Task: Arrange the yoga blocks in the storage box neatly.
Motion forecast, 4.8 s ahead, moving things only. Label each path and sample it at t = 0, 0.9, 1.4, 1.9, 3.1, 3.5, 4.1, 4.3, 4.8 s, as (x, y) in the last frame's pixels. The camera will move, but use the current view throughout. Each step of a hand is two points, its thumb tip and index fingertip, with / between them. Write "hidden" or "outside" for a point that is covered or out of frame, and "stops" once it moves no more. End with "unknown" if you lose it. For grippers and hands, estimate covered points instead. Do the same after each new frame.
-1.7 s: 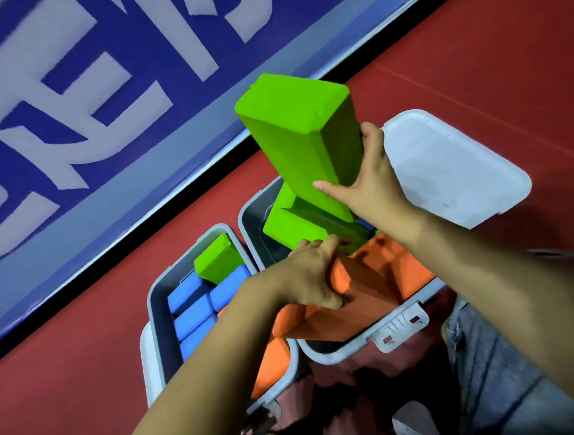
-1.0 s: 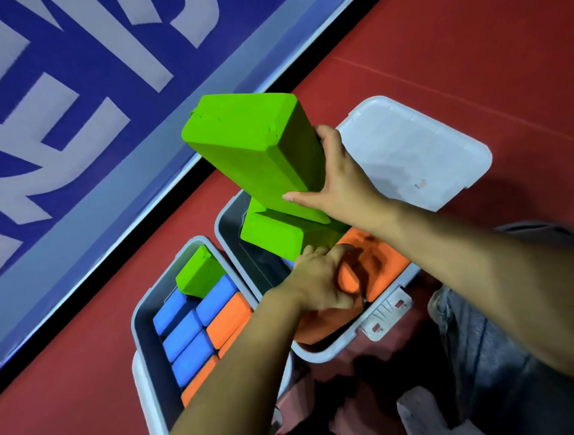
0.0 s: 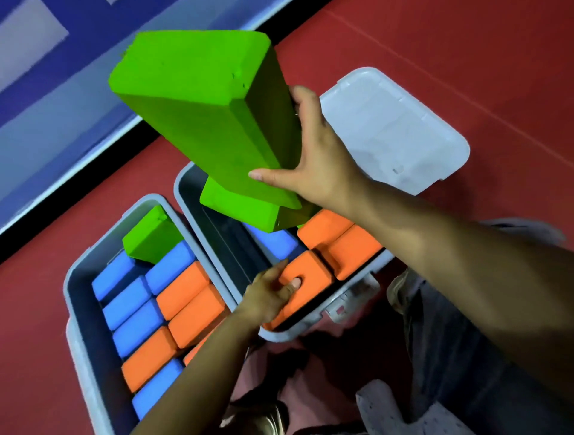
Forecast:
green yoga block: (217, 112) (247, 117) (243, 125) (277, 110) (316, 104) (309, 101) (302, 106) (289, 102) (274, 112)
green yoga block: (251, 206) (251, 206) (251, 206) (251, 206) (211, 249) (244, 257) (271, 259) (270, 263) (271, 274)
left hand: (306, 276)/(291, 259) (300, 274)/(290, 260) (304, 283)/(294, 268) (279, 253)/(272, 264) (199, 298)/(156, 254) (203, 298)/(197, 235) (263, 296)/(234, 244) (262, 300)/(234, 248) (259, 304)/(253, 254)
right hand: (250, 168)/(286, 96) (268, 162)/(309, 106) (266, 165)/(304, 109) (288, 118)/(332, 74) (320, 135)/(368, 75) (314, 128)/(363, 71) (312, 139)/(356, 79) (303, 133)/(346, 74) (283, 137)/(323, 82)

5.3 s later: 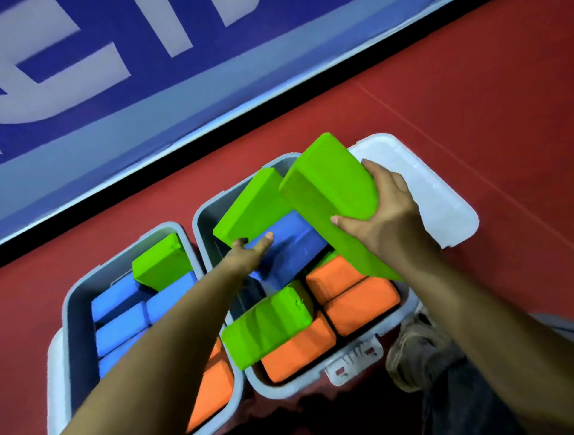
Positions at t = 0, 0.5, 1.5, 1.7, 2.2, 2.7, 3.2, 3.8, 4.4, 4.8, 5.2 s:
green yoga block: (339, 199) (339, 193) (309, 203) (308, 199) (324, 196) (327, 166) (346, 147) (307, 192) (315, 181) (311, 200) (316, 199)
blue yoga block: (287, 249) (286, 243) (167, 328) (171, 323) (162, 323) stops
green yoga block: (253, 208) (253, 208) (253, 208) (253, 208) (256, 213) (267, 225) (348, 270) (357, 293) stops
blue yoga block: (272, 276) (272, 276) (272, 276) (272, 276) (272, 276) (272, 276) (272, 276) (272, 276) (273, 266) (273, 274) (263, 256)
left hand: (277, 236)/(255, 248) (287, 244)/(267, 243) (167, 371)/(182, 373) (155, 345)/(117, 355) (243, 226)/(206, 225) (235, 220)/(236, 232) (321, 260)/(286, 236) (350, 345)/(338, 327) (264, 231)/(244, 227) (263, 238)/(242, 245) (257, 233)/(235, 231)
right hand: (332, 220)/(361, 163) (333, 216)/(362, 158) (309, 236)/(319, 177) (309, 232)/(315, 175) (321, 225)/(329, 173) (326, 199)/(351, 141) (344, 188)/(379, 123) (315, 229)/(321, 162) (317, 210)/(329, 154) (317, 231)/(315, 176) (318, 233)/(316, 174)

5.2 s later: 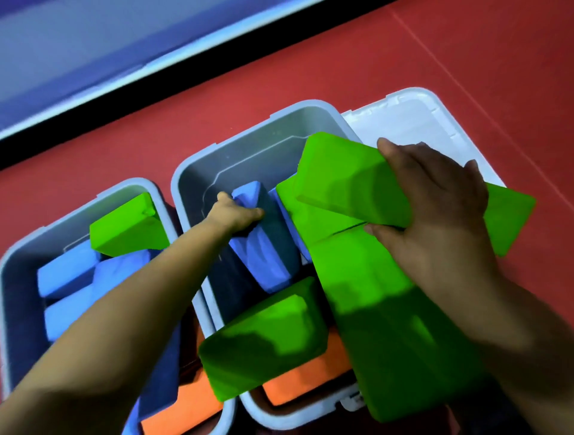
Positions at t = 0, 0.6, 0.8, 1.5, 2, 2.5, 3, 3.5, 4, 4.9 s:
green yoga block: (372, 186) (387, 164) (387, 161) (370, 172) (311, 156) (316, 167) (299, 180) (298, 171) (302, 179) (266, 236)
green yoga block: (265, 339) (265, 339) (265, 339) (265, 339) (275, 324) (283, 321) (284, 311) (283, 295) (289, 300) (281, 322)
blue yoga block: (265, 238) (266, 247) (271, 253) (268, 265) (257, 274) stops
left hand: (261, 210)/(231, 201) (232, 276)/(248, 211) (242, 286)/(254, 227) (269, 270)/(252, 242) (259, 380)/(287, 317) (284, 367)/(304, 316) (296, 337)/(305, 301) (291, 319)/(294, 280) (305, 326)/(303, 288) (177, 283)/(138, 225)
right hand: (365, 237)/(381, 146) (371, 218)/(412, 119) (372, 217)/(411, 120) (368, 224)/(400, 133) (326, 212)/(399, 95) (332, 230)/(376, 141) (322, 242)/(362, 155) (324, 245)/(362, 149) (324, 262)/(365, 170) (325, 287)/(335, 189)

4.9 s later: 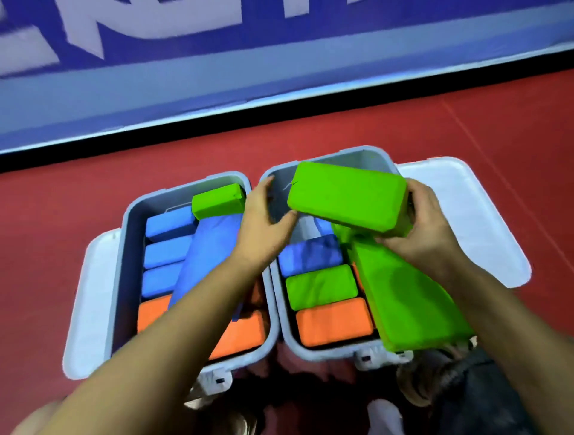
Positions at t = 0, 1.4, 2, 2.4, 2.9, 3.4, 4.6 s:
green yoga block: (350, 197) (325, 218) (317, 224) (307, 224) stops
blue yoga block: (208, 260) (208, 260) (208, 260) (208, 260) (216, 262) (219, 265) (305, 185)
left hand: (301, 207)/(277, 181) (328, 231)/(327, 186) (332, 220)/(323, 201) (261, 245)/(232, 204) (243, 300)/(195, 273) (220, 285)/(236, 305) (312, 207)/(299, 166)
right hand: (375, 237)/(392, 183) (381, 238)/(406, 188) (383, 239)/(401, 193) (363, 239)/(378, 195) (353, 249)/(363, 205) (351, 249)/(360, 205) (369, 237)/(383, 199)

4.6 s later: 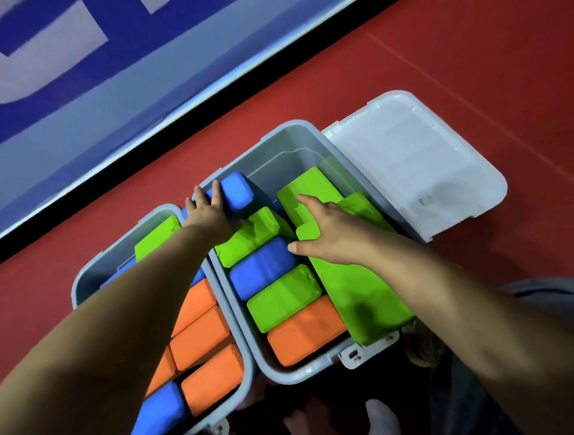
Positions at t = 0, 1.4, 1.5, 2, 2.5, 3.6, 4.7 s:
blue yoga block: (229, 196) (228, 209) stops
green yoga block: (359, 278) (373, 263) (350, 249) (261, 255) (255, 253) (239, 247) (213, 219)
left hand: (242, 218)/(212, 180) (363, 302)/(342, 286) (343, 301)/(323, 281) (256, 310)/(224, 290) (318, 270)/(292, 229) (230, 280)/(218, 260) (305, 273)/(301, 264)
right hand: (289, 244)/(296, 190) (374, 236)/(391, 180) (362, 236)/(373, 185) (322, 237)/(325, 198) (316, 236)/(306, 203) (265, 269)/(264, 228) (321, 224)/(330, 193)

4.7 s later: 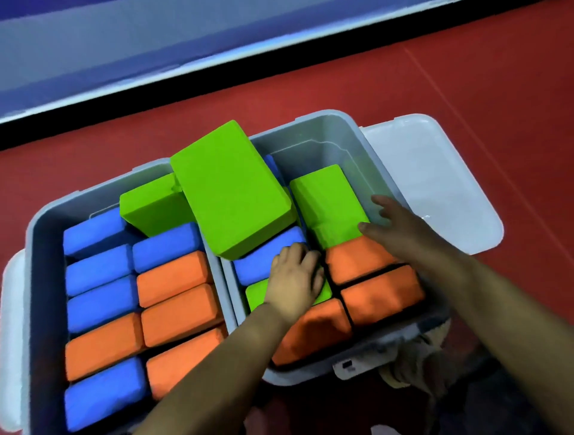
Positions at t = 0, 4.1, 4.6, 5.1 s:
green yoga block: (328, 204) (447, 137) (442, 134) (446, 117)
right hand: (358, 225)/(371, 195) (433, 174)/(481, 133) (425, 169)/(475, 125) (432, 148)/(489, 95)

